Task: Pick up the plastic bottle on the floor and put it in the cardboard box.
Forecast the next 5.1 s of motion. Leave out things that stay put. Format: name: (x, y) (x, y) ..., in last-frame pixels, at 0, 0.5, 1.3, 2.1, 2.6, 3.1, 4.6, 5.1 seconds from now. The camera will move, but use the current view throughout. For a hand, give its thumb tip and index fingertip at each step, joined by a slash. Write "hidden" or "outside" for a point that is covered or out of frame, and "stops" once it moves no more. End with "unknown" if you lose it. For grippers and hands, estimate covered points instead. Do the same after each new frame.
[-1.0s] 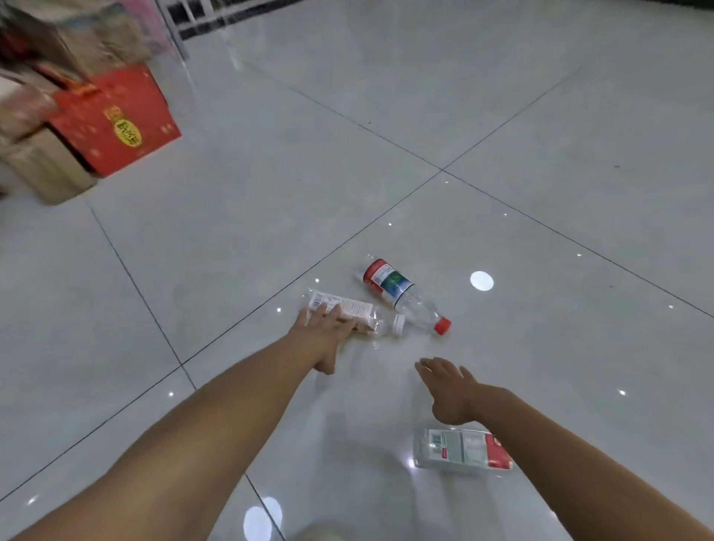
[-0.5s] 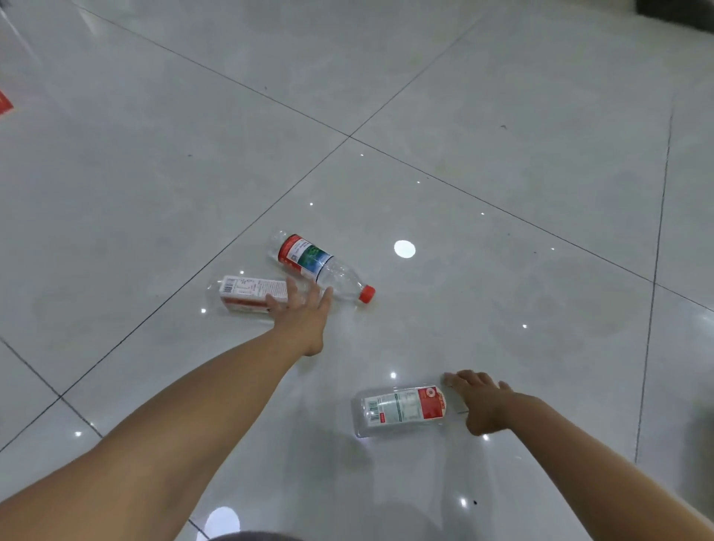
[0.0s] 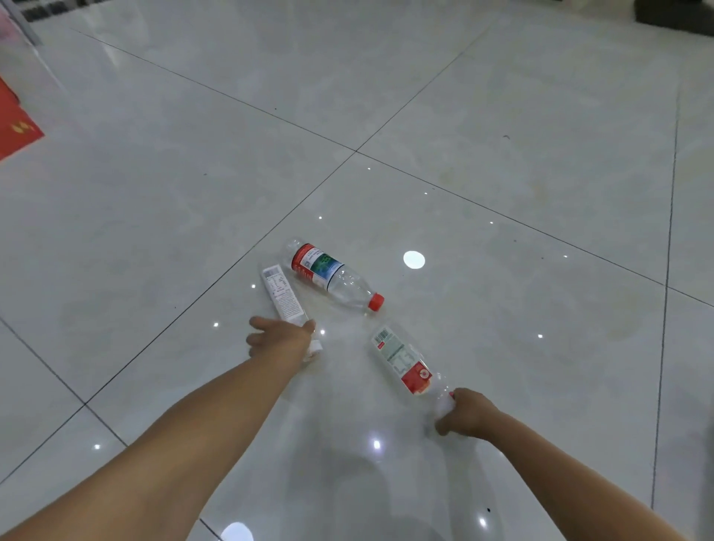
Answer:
white-capped bottle with pale pink label: (287, 303) (277, 303) outside outside outside outside stops
green-capped square clear bottle with red and white label: (407, 365) (460, 345) outside outside outside outside stops
red-capped water bottle with red and white label: (331, 276) (331, 276) hidden hidden hidden hidden (323, 254) (328, 250)
left hand: (312, 321)/(261, 325) (320, 337)/(306, 339) outside/(699, 273) outside outside outside (216, 360)/(177, 336) (210, 428)/(183, 435)
right hand: (437, 430)/(446, 411) (468, 405)/(476, 399) outside outside outside outside (335, 319)/(340, 312) (343, 314)/(346, 307)

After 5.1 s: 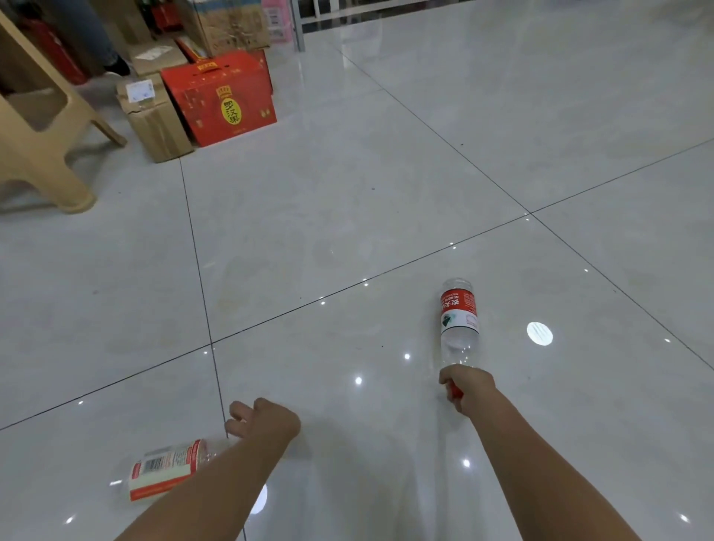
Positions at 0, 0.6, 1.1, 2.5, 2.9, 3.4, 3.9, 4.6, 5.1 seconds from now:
red-capped water bottle with red and white label: (459, 329) (467, 344) (532, 372) hidden hidden hidden hidden hidden hidden
clear bottle with cream and orange label: (173, 467) (374, 363) (427, 382) hidden hidden hidden hidden hidden hidden
left hand: (279, 424)/(259, 414) (372, 430)/(373, 421) (383, 406)/(370, 391) unknown
right hand: (442, 388)/(448, 384) (459, 406)/(469, 395) (524, 439)/(536, 426) unknown

